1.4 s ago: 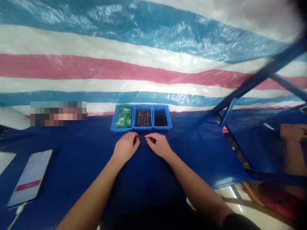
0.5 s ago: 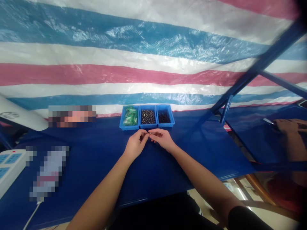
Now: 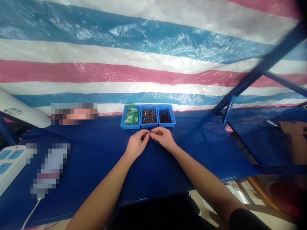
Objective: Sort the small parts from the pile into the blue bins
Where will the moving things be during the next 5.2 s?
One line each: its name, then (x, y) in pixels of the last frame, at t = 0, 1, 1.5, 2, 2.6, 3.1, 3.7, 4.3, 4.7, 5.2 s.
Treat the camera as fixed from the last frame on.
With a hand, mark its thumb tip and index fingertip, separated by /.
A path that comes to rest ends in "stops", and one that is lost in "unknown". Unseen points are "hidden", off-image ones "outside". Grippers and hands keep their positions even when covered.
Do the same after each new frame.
left hand: (149, 135)/(150, 132) (148, 133)/(149, 135) (148, 134)/(149, 133) (149, 134)/(149, 133) (148, 134)/(149, 132) (149, 134)/(149, 131) (146, 133)/(148, 132) (149, 135)/(150, 134) (149, 136)/(148, 135) (157, 145)/(158, 136)
right hand: (151, 135)/(152, 132) (151, 135)/(150, 131) (151, 135)/(151, 131) (151, 135)/(151, 131) (151, 135)/(151, 131) (151, 134)/(151, 131) (151, 133)/(151, 130) (152, 133)/(156, 139) (151, 135)/(149, 132) (148, 143)/(145, 138)

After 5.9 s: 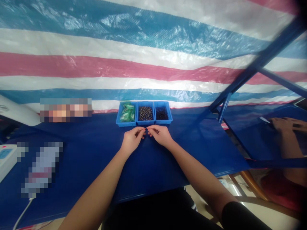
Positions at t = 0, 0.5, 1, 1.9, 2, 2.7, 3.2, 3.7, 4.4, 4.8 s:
right hand: (149, 130)/(146, 129) (146, 135)/(143, 133) (146, 137)/(142, 135) (150, 129)/(147, 131) (149, 131)/(147, 131) (150, 129)/(147, 129) (152, 128)/(148, 128) (150, 128)/(149, 129) (150, 129)/(148, 128) (148, 130)/(148, 131)

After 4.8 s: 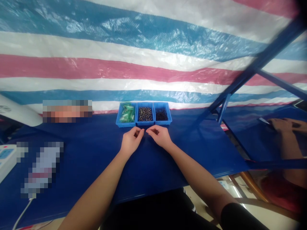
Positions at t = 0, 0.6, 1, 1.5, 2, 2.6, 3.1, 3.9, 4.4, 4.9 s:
blue plastic bin: (126, 114) (126, 114) (125, 115) (122, 115) (136, 114) (154, 120) (155, 122) (151, 122) (150, 125) (128, 107)
bunch of small green bags: (127, 113) (127, 113) (126, 115) (123, 114) (137, 113) (155, 125) (156, 122) (159, 128) (153, 144) (153, 144)
left hand: (143, 131)/(142, 133) (133, 127)/(129, 122) (133, 126)/(122, 124) (130, 125)/(118, 123) (140, 132)/(129, 126) (148, 139)/(146, 134) (154, 144)/(132, 117) (144, 138)/(138, 122) (140, 139)/(137, 124) (126, 123)/(112, 113)
right hand: (148, 131)/(148, 132) (148, 130)/(149, 135) (148, 131)/(149, 135) (148, 131)/(149, 135) (150, 132)/(162, 114) (146, 136)/(165, 113) (151, 132)/(165, 114) (148, 132)/(172, 115) (151, 132)/(167, 114) (158, 124)/(160, 115)

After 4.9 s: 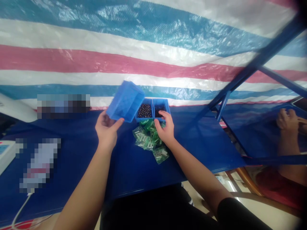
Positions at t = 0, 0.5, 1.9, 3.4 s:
blue plastic bin: (126, 102) (121, 110) (123, 112) (123, 112)
blue plastic bin: (145, 111) (145, 111) (145, 111) (146, 126)
bunch of shiny metal screws: (145, 111) (145, 111) (145, 111) (146, 127)
left hand: (124, 119)/(110, 109) (120, 118)/(117, 119) (141, 124)/(142, 120) (138, 127)/(137, 120)
right hand: (157, 121)/(159, 111) (149, 128)/(146, 119) (146, 131)/(142, 130) (160, 117)/(157, 113)

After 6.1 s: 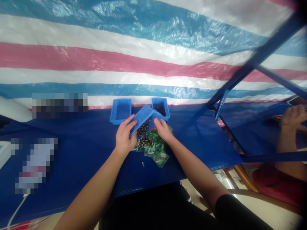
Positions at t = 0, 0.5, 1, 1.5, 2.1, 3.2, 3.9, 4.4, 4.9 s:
blue plastic bin: (143, 119) (144, 120) (145, 119) (146, 119) (147, 119) (149, 121) (151, 123) (146, 118) (143, 109)
bunch of shiny metal screws: (142, 133) (144, 138) (144, 141) stops
left hand: (137, 131)/(137, 122) (137, 131)/(138, 123) (137, 131)/(139, 123) (137, 131)/(139, 123) (136, 131)/(138, 124) (138, 131)/(140, 125) (138, 132)/(141, 128) (134, 129)/(133, 121) (140, 126)/(132, 111)
right hand: (154, 119)/(152, 124) (150, 121)/(150, 121) (149, 122)/(149, 119) (149, 122)/(148, 121) (148, 124)/(147, 126) (144, 132)/(144, 124) (144, 132)/(144, 127) (144, 130)/(144, 129) (147, 122)/(147, 124)

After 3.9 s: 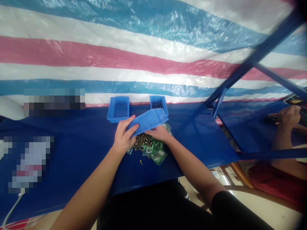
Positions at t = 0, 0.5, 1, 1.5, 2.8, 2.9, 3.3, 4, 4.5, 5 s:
blue plastic bin: (148, 120) (142, 116) (140, 107) stops
blue bin of black screws: (159, 103) (159, 103) (159, 103) (159, 103) (157, 108) (158, 108) (144, 110) (129, 117) (126, 115) (123, 114)
left hand: (136, 130)/(138, 126) (131, 127)/(131, 119) (138, 125)/(130, 109) (132, 120)/(129, 120) (133, 122)/(134, 118) (132, 122)/(133, 117) (132, 123)/(132, 114) (116, 115)/(133, 112) (115, 116)/(122, 110) (116, 117)/(111, 107)
right hand: (142, 131)/(142, 125) (142, 128)/(142, 127) (145, 120)/(145, 122) (146, 119)/(147, 116) (167, 111)/(166, 111) (168, 110)/(167, 110) (158, 113)/(158, 114) (160, 112)/(158, 113) (154, 116)/(155, 118) (150, 120)/(148, 118)

